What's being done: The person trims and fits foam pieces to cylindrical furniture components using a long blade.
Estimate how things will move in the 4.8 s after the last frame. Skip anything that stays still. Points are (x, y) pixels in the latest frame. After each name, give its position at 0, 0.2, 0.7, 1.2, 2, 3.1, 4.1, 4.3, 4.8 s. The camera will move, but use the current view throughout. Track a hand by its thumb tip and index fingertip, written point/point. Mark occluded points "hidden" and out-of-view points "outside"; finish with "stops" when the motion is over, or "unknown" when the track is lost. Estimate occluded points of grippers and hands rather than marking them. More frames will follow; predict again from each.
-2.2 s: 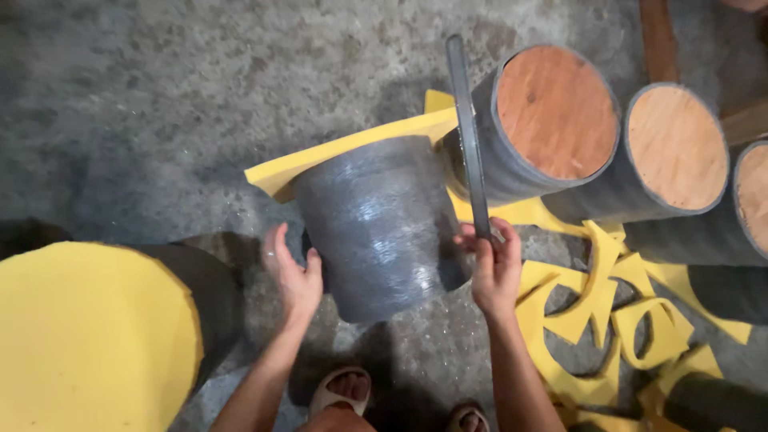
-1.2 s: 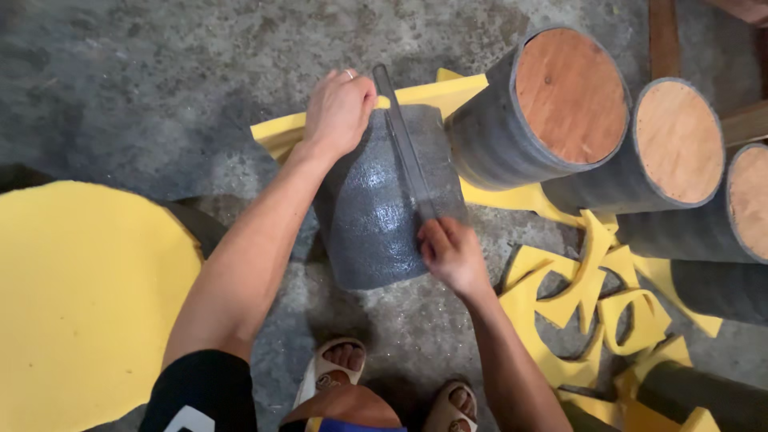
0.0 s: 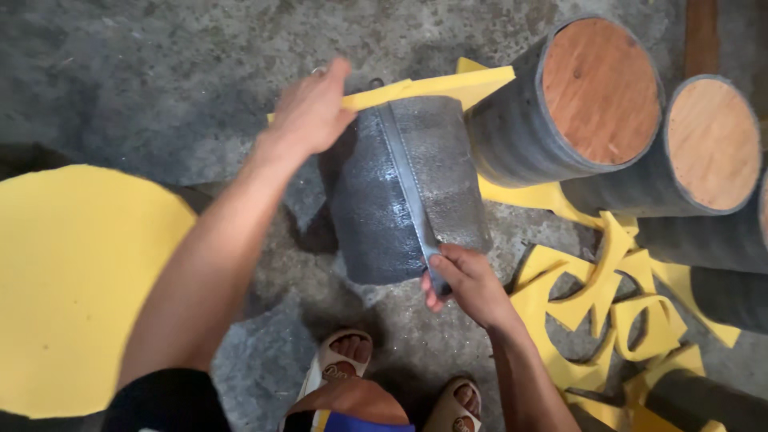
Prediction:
long metal blade: (408, 186) (381, 136) (355, 161) (348, 184) (310, 166) (447, 116) (494, 116) (477, 178) (450, 199)
gray cylinder with yellow foam top: (406, 190) (396, 186) (380, 188) (381, 197) (392, 201) (433, 208) (457, 195) (455, 192) (449, 199)
left hand: (347, 104)/(339, 70) (319, 122)/(322, 108) (312, 116)/(306, 109) (324, 125)/(314, 119) (313, 118)/(307, 114) (358, 213)/(337, 187) (483, 101)/(483, 82) (485, 96)/(483, 81) (484, 98)/(478, 84)
right hand: (436, 252)/(426, 266) (405, 207)/(403, 223) (386, 241)/(382, 251) (373, 257)/(378, 280) (330, 225)/(339, 242) (514, 227)/(520, 221) (494, 190)/(491, 202) (475, 256)/(470, 267) (459, 267)/(455, 282)

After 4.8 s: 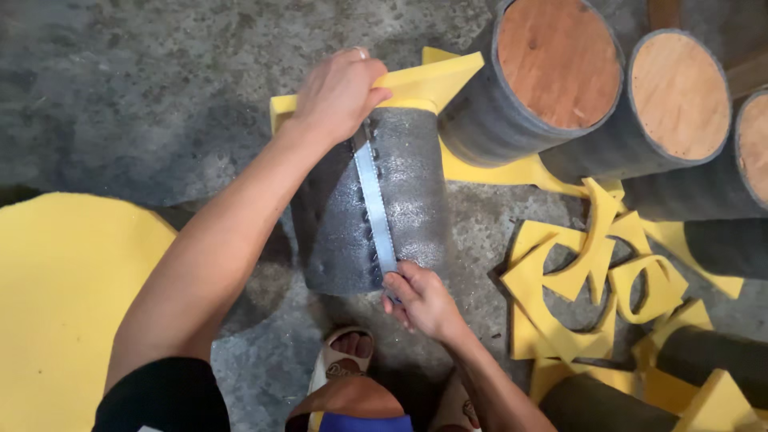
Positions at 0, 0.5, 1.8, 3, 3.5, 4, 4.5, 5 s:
long metal blade: (372, 198) (370, 133) (356, 176) (433, 94) (425, 57) (410, 81) (391, 97) (396, 130)
gray cylinder with yellow foam top: (370, 199) (371, 207) (389, 212) (378, 162) (379, 162) (365, 174) (365, 183) (360, 180)
arch-shaped yellow foam offcut: hidden hidden hidden (455, 64) (446, 50) (434, 56) (436, 61) (399, 70)
left hand: (385, 92)/(377, 80) (344, 122)/(343, 70) (383, 121)/(376, 96) (343, 161)/(320, 107) (380, 55)/(379, 49) (403, 57)/(399, 54) (408, 57)/(406, 54) (315, 105)/(321, 76)
right hand: (388, 266)/(386, 281) (395, 197)/(389, 208) (372, 239)/(374, 255) (465, 162)/(458, 169) (440, 115)/(435, 124) (420, 136)/(415, 150) (403, 145)/(402, 161) (420, 204)/(416, 221)

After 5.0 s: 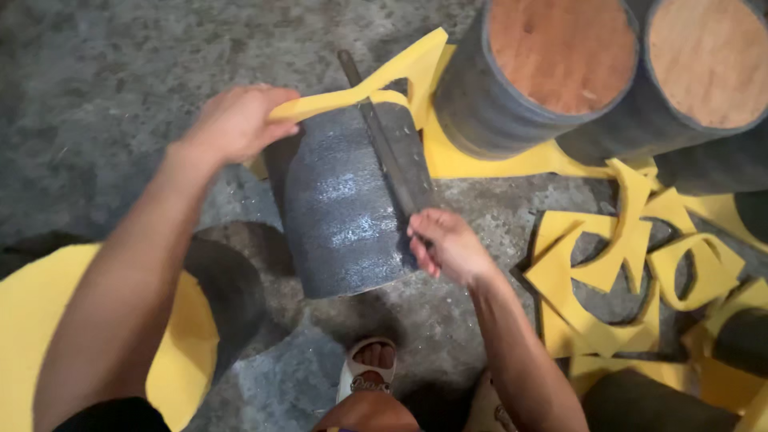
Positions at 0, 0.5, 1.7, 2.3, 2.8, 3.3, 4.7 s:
long metal blade: (382, 144) (388, 184) (340, 149) (374, 206) (357, 177) (324, 167) (395, 165)
gray cylinder with yellow foam top: (350, 198) (355, 214) (356, 215) (355, 225) (368, 228) (364, 225) (361, 207)
arch-shaped yellow foam offcut: (378, 82) (379, 120) (380, 93) (385, 107) (357, 120) (353, 108) hidden
left hand: (296, 130)/(300, 99) (318, 130)/(312, 109) (323, 121)/(314, 111) (276, 156)/(253, 97) (311, 149)/(295, 135) (310, 141)/(295, 131) (292, 261)/(291, 232)
right hand: (413, 217)/(412, 234) (418, 257)/(420, 276) (372, 233)/(373, 241) (414, 274)/(414, 292) (390, 261)/(395, 288) (367, 245)/(373, 260) (456, 217)/(456, 225)

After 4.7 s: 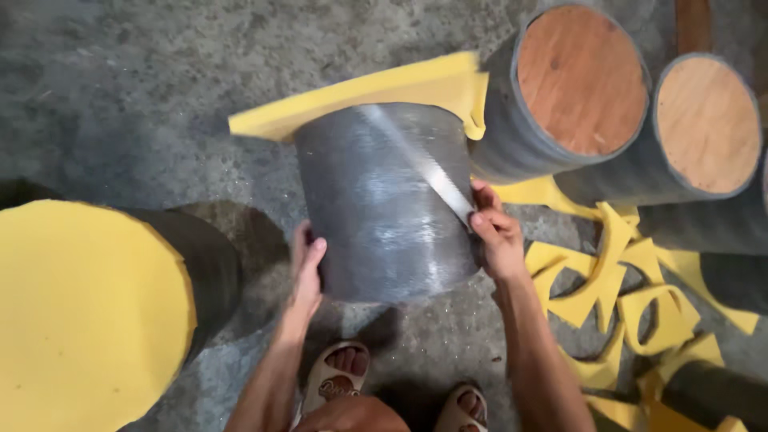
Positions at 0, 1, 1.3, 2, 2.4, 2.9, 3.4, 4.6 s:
long metal blade: (426, 168) (416, 113) (443, 177) (420, 96) (434, 140) (415, 147) (391, 185) (366, 232)
gray cylinder with yellow foam top: (389, 202) (398, 209) (392, 204) (402, 208) (397, 203) (392, 202) (387, 207) (382, 216)
curved yellow foam offcut: hidden (408, 82) (437, 112) (435, 99) (459, 110) (456, 111) (449, 118) (434, 127)
left hand: (318, 240)/(318, 218) (374, 121)/(375, 95) (383, 119)/(384, 102) (393, 132)/(410, 108) (406, 118)/(406, 110) (408, 113)/(410, 107) (410, 123)/(407, 108) (397, 124)/(396, 112)
right hand: (475, 222)/(473, 230) (438, 171)/(433, 181) (461, 236)/(457, 247) (439, 155)/(434, 165) (440, 208)/(436, 220) (425, 224)/(422, 238) (397, 233)/(396, 247) (377, 289)/(372, 306)

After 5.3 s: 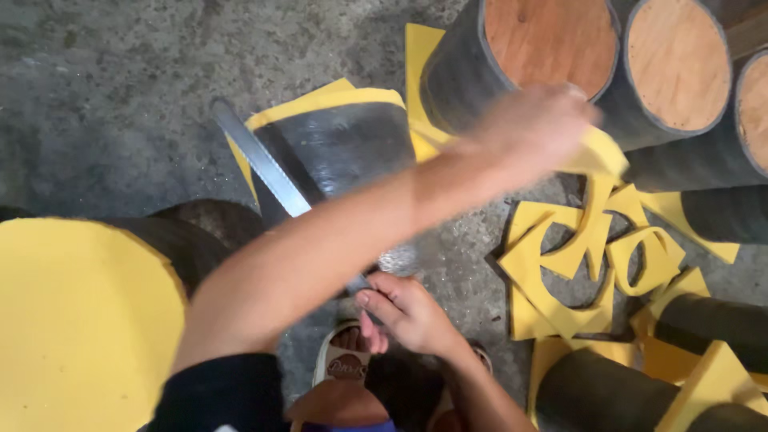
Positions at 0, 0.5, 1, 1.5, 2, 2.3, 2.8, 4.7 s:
long metal blade: (282, 186) (450, 86) (524, 96) (351, 141) (711, 195) (399, 168) (489, 195) hidden
gray cylinder with yellow foam top: (342, 162) (342, 162) (391, 206) (376, 290) (354, 297) (346, 296) (313, 291) hidden
arch-shaped yellow foam offcut: (336, 88) (336, 88) (336, 88) (336, 88) (336, 88) (433, 275) (464, 194) (512, 275)
curved yellow foam offcut: (594, 156) (720, 351) (631, 351) stops
left hand: (572, 141)/(578, 132) (756, 429)/(758, 426) (401, 125)/(377, 96) (357, 272)/(343, 241) (341, 275)/(332, 245) (325, 275)/(317, 254) (264, 263)/(257, 268) unknown
right hand: (368, 298)/(366, 311) (435, 203)/(426, 205) (481, 194)/(475, 195) (388, 190)/(390, 190) (665, 284)/(667, 267) (429, 220)/(427, 220) (494, 252)/(505, 245) (540, 294)/(537, 293)

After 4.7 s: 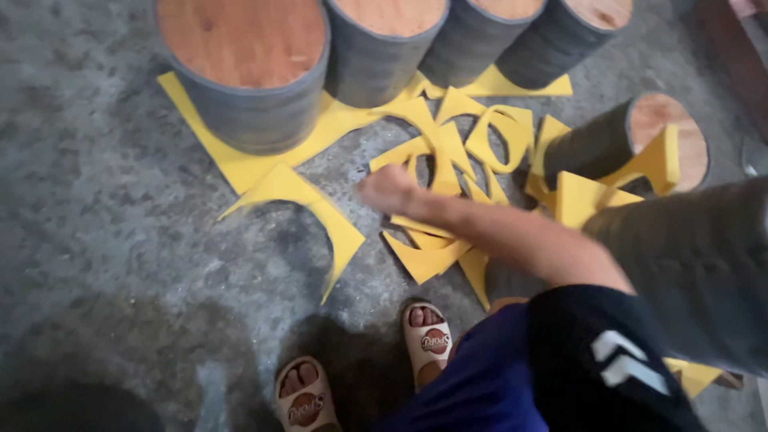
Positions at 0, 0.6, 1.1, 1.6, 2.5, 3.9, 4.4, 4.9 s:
long metal blade: hidden (467, 81) (350, 100) (296, 100) (417, 166) (521, 166) (527, 167) (506, 248)
gray cylinder with reddish wood top: (246, 60) (246, 60) (216, 29) (200, 27) hidden outside stops
gray cylinder with pale wood top: (382, 36) (382, 36) (382, 36) (382, 36) (382, 36) (386, 67) (383, 102) (349, 101)
arch-shaped yellow foam offcut: (300, 198) (459, 178) (459, 178) (459, 178) (459, 178) hidden hidden hidden
long yellow foam sheet: (336, 122) (336, 122) (336, 122) (336, 122) (336, 122) (377, 172) (401, 188) (396, 188)
right hand: (378, 194)/(378, 195) (521, 77)/(528, 84) (386, 138)/(386, 144) (302, 110)/(302, 112) (423, 206)/(423, 214) (532, 210)/(528, 224) (531, 219)/(524, 221) (516, 281)/(515, 285)

